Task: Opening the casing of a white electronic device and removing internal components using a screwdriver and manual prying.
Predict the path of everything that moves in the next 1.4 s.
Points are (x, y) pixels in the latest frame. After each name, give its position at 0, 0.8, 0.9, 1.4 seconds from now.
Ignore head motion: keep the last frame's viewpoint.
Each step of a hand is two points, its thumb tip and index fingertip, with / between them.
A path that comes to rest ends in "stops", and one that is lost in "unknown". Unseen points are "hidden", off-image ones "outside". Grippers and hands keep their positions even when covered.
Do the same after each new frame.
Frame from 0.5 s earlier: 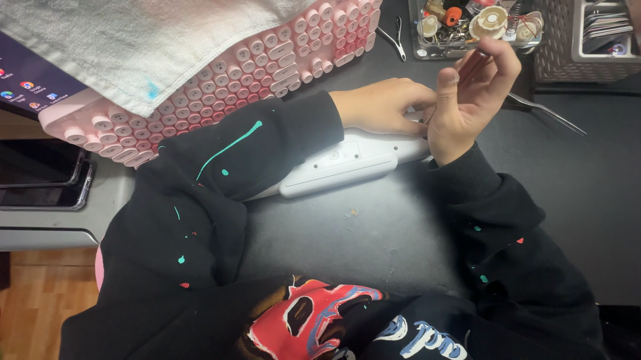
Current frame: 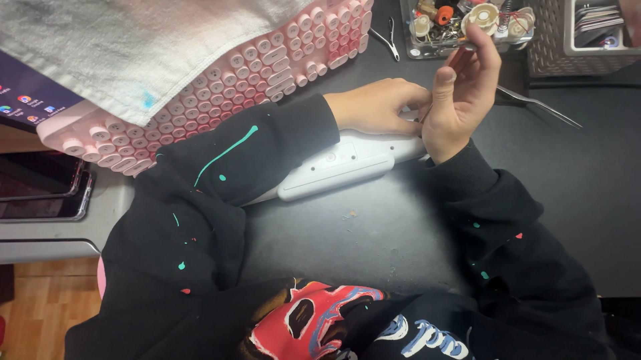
right hand: (449, 67)/(473, 30) (464, 67)/(482, 26) (467, 68)/(480, 28) (471, 68)/(466, 35)

